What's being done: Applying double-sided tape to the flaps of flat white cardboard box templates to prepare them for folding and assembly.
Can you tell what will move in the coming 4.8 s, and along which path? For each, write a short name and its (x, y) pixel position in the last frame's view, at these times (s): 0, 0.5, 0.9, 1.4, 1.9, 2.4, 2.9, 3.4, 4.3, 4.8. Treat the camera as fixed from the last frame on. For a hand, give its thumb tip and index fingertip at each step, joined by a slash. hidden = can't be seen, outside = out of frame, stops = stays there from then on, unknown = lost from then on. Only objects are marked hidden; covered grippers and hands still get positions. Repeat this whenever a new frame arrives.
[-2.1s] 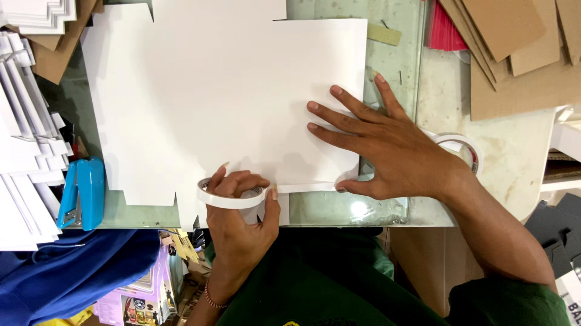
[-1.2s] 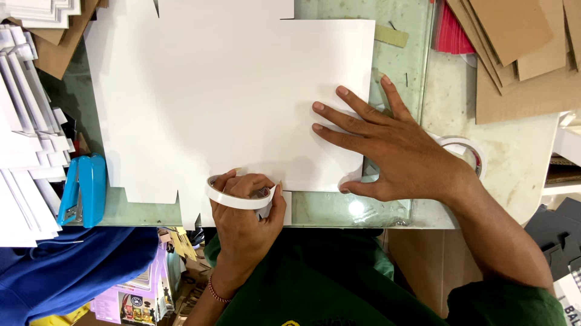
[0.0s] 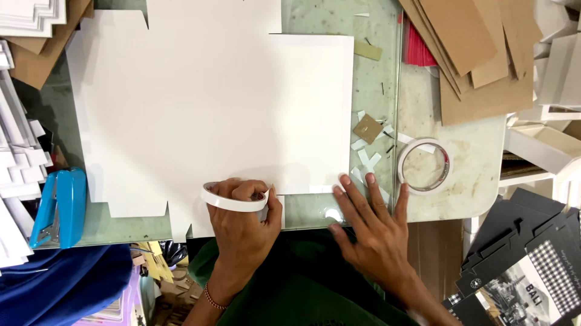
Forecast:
flat white cardboard box template: (213, 110) (213, 110) (213, 110) (213, 110) (229, 109) (244, 120) (252, 134) (238, 110) (231, 86) (231, 86)
roll of white double-sided tape: (235, 197) (235, 195) (227, 201) (157, 200) (110, 217) (118, 230) (149, 241) (134, 241) (231, 194) (233, 187)
left hand: (270, 190)/(262, 193) (269, 187)/(264, 190) (257, 193)/(258, 200) (217, 187)/(198, 186) (158, 205)/(141, 201) (142, 222)/(159, 217) (167, 244)/(181, 210) (162, 245)/(175, 211) (226, 206)/(254, 167) (284, 179)/(279, 181)
right hand: (323, 225)/(330, 187) (282, 223)/(284, 186) (287, 218)/(285, 184) (276, 221)/(272, 188) (310, 183)/(311, 147) (362, 137)/(340, 113) (367, 103)/(322, 76) (353, 71)/(320, 53) (300, 154)/(289, 146) (307, 179)/(319, 191)

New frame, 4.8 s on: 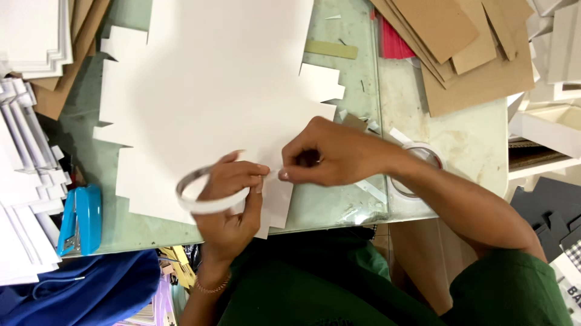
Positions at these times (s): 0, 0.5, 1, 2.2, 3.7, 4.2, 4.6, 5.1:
roll of white double-sided tape: (212, 190) (255, 171) (265, 166) (229, 171) (230, 171) (234, 172) (235, 179) (194, 189)
left hand: (262, 180)/(256, 182) (297, 173)/(294, 169) (306, 173)/(302, 167) (276, 167)/(252, 151) (283, 171)/(252, 151) (279, 169)/(260, 152) (276, 170)/(260, 167) (247, 175)/(218, 174)
right hand: (282, 179)/(296, 189) (310, 150)/(304, 144) (324, 168)/(303, 150) (317, 182)/(302, 153) (297, 180)/(303, 151) (293, 174)/(302, 151) (294, 175)/(303, 151) (275, 166)/(302, 141)

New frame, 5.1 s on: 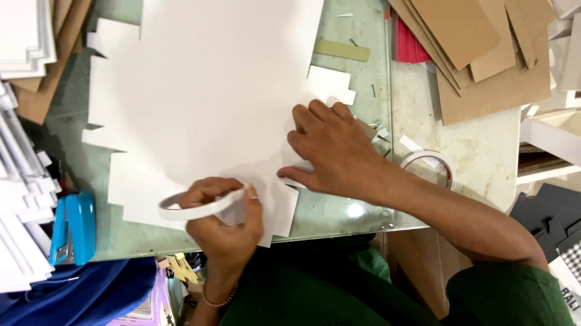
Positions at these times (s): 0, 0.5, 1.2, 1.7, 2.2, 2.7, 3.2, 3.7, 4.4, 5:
flat white cardboard box template: (216, 101) (212, 115) (252, 148) (279, 137) stops
roll of white double-sided tape: (196, 205) (130, 240) (89, 270) (142, 262) (144, 274) (129, 261) (121, 242) (121, 239) (115, 250) (124, 249)
left hand: (251, 187)/(221, 188) (181, 211)/(155, 216) (119, 251)/(106, 246) (191, 263)/(171, 259) (190, 264)/(172, 266) (182, 239)/(158, 252) (174, 230)/(147, 237) (175, 227)/(150, 233) (161, 225)/(129, 234) (168, 222)/(140, 231)
right hand: (280, 175)/(309, 149) (330, 191)/(312, 173) (318, 186)/(290, 177) (212, 255)/(202, 239) (217, 254)/(227, 257) (215, 224)/(220, 230) (227, 214)/(217, 212) (224, 216)/(217, 215) (235, 220)/(226, 217) (234, 220)/(223, 216)

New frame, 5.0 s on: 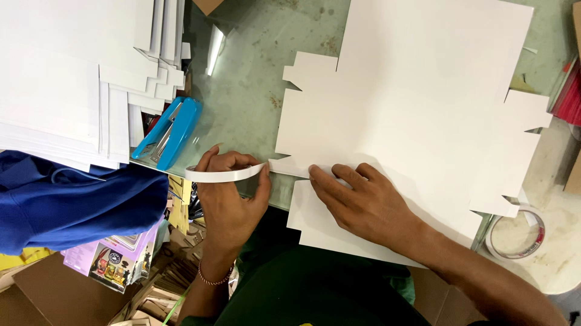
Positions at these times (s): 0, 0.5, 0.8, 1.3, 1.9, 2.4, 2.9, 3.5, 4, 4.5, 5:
flat white cardboard box template: (409, 129) (409, 129) (409, 129) (409, 129) (409, 129) (409, 129) (409, 129) (409, 129) (409, 129) (411, 118) (422, 60)
roll of white double-sided tape: (221, 173) (220, 172) (223, 173) (224, 173) (223, 192) (197, 225) (206, 188) (209, 181) (210, 185) (206, 186) (284, 168)
left hand: (267, 166)/(247, 163) (274, 168)/(253, 162) (266, 167)/(251, 163) (269, 167)/(255, 163) (259, 170)/(255, 177) (233, 199)/(225, 207) (276, 175)/(234, 175) (277, 169)/(241, 167) (277, 165)/(243, 169) (259, 173)/(240, 170) (292, 176)/(306, 150)
right hand: (328, 193)/(317, 184) (298, 207)/(285, 170) (306, 204)/(302, 179) (308, 197)/(302, 174) (306, 195)/(300, 176) (309, 200)/(300, 180) (305, 203)/(302, 181) (310, 200)/(313, 192) (312, 205)/(321, 201) (320, 161)/(319, 145) (345, 112)/(343, 98)

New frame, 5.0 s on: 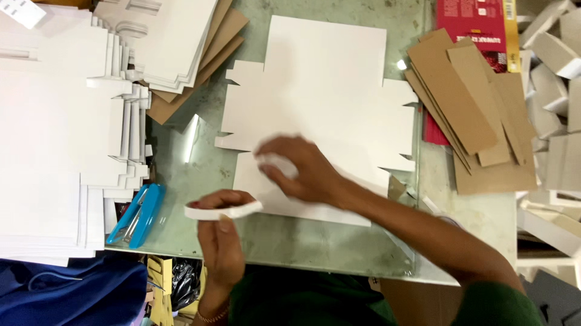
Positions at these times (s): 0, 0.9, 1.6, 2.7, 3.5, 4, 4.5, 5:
flat white cardboard box template: (318, 120) (312, 108) stops
roll of white double-sided tape: (220, 210) (267, 238) (274, 229) (322, 202) (319, 202) (221, 203) (193, 200) (196, 200)
left hand: (223, 214)/(237, 195) (295, 244)/(298, 233) (315, 231)/(309, 225) (354, 211)/(350, 212) (352, 215)/(347, 214) (249, 203)/(221, 172) (236, 198)/(207, 176) (238, 193)/(224, 193)
right hand: (260, 163)/(257, 154) (302, 240)/(305, 241) (340, 216)/(349, 219) (370, 210)/(371, 191) (368, 216)/(371, 192) stops

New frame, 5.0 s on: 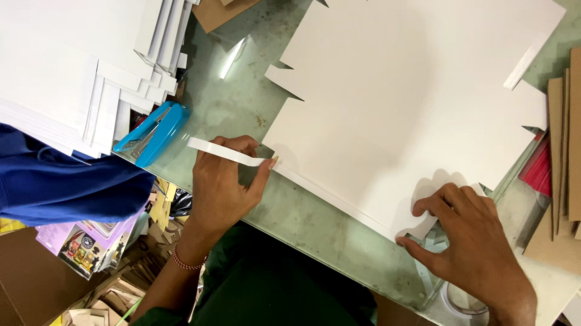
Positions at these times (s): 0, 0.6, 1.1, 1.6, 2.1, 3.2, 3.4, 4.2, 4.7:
flat white cardboard box template: (406, 72) (406, 72) (406, 72) (406, 72) (406, 72) (406, 72) (406, 72) (406, 72) (389, 64)
roll of white double-sided tape: (223, 151) (224, 148) (221, 150) (209, 142) (221, 144) (224, 153) (230, 152) (232, 154) (232, 190)
left hand: (273, 161)/(257, 154) (275, 158)/(257, 156) (273, 156)/(256, 156) (252, 158)/(254, 156) (260, 164)/(250, 160) (264, 163)/(256, 160) (270, 164)/(260, 162) (273, 167)/(262, 163) (259, 198)/(268, 199)
right hand: (401, 241)/(417, 216) (401, 240)/(416, 217) (401, 240)/(416, 217) (400, 240)/(416, 220) (388, 238)/(401, 218) (344, 262)/(381, 222) (351, 259)/(399, 226) (361, 253)/(402, 225) (309, 224)/(292, 229)

